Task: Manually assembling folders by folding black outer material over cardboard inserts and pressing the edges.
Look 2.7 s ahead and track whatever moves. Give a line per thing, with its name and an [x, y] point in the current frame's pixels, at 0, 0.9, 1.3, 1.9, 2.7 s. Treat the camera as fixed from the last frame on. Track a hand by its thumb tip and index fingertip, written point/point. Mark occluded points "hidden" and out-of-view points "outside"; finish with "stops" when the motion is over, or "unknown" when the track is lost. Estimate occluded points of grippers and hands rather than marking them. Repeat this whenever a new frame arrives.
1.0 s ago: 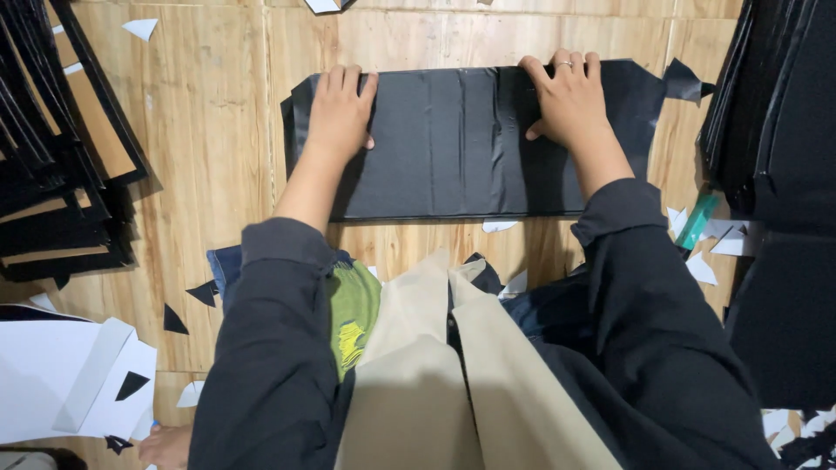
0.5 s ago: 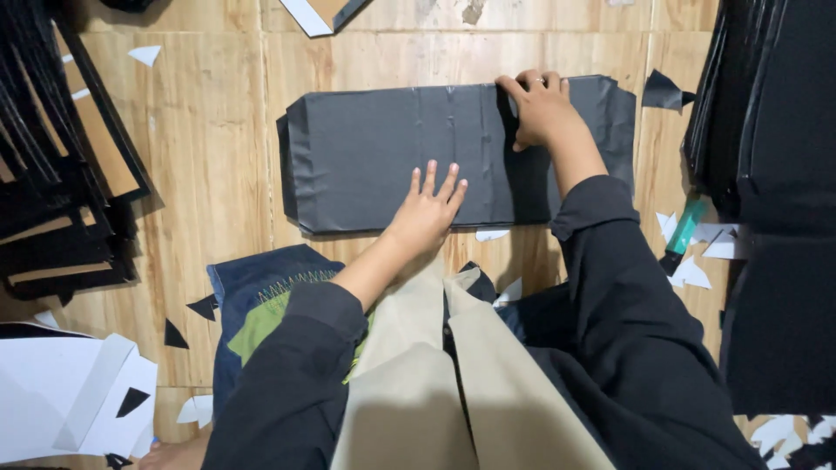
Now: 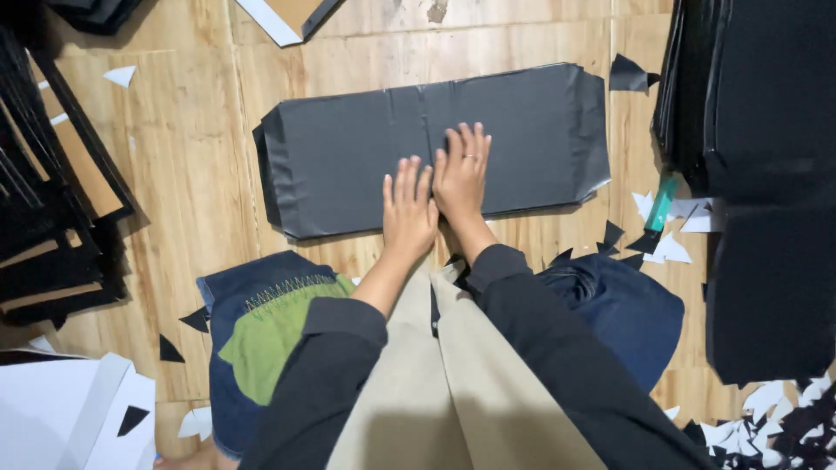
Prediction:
black covered folder: [434, 150] [438, 172] stops
brown cardboard folder with white flaps: [290, 14] [290, 14] outside [362, 177] [372, 360]
left hand: [432, 208]/[432, 176] [328, 76]/[298, 32] [314, 2]/outside [270, 146]/[297, 116] [287, 273]/[307, 257]
right hand: [441, 154]/[449, 133] [491, 144]/[504, 114] [491, 140]/[505, 109] [497, 120]/[533, 97] [570, 211]/[555, 210]

